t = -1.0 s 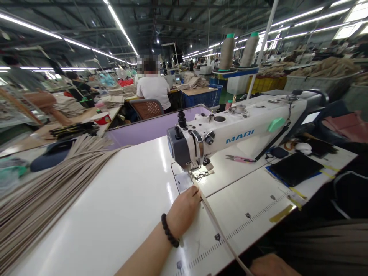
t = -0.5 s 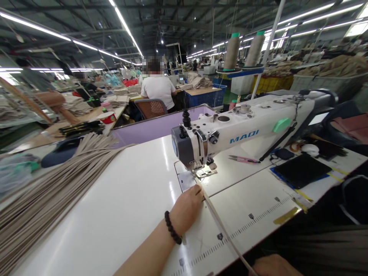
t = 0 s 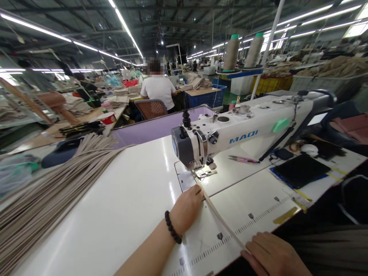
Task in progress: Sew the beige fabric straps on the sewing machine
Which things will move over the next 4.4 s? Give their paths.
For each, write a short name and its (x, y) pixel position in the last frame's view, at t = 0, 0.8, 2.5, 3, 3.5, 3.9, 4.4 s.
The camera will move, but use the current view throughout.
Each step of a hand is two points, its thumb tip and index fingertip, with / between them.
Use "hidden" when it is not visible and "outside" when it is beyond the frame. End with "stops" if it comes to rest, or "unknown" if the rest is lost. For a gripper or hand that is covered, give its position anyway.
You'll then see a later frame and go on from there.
beige fabric strap: (214, 211) (203, 192) (194, 176) (194, 177) (163, 154) (149, 168) (153, 180)
right hand: (247, 247)/(247, 255) (219, 208)/(215, 210) (202, 188)/(201, 185) stops

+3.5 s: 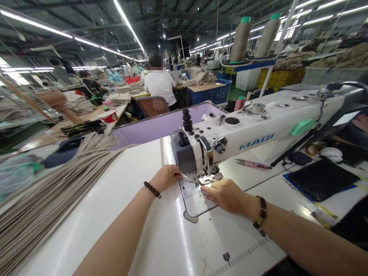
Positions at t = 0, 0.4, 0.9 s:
beige fabric strap: (163, 157) (148, 173) (152, 188)
left hand: (180, 178)/(182, 182) (179, 189)/(182, 193) (196, 204)/(198, 209)

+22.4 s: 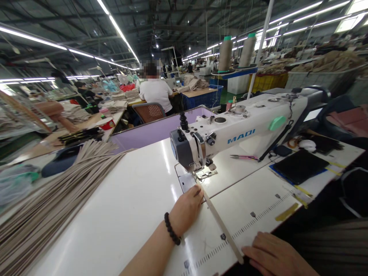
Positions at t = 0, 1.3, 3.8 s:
beige fabric strap: (216, 215) (199, 184) (159, 162)

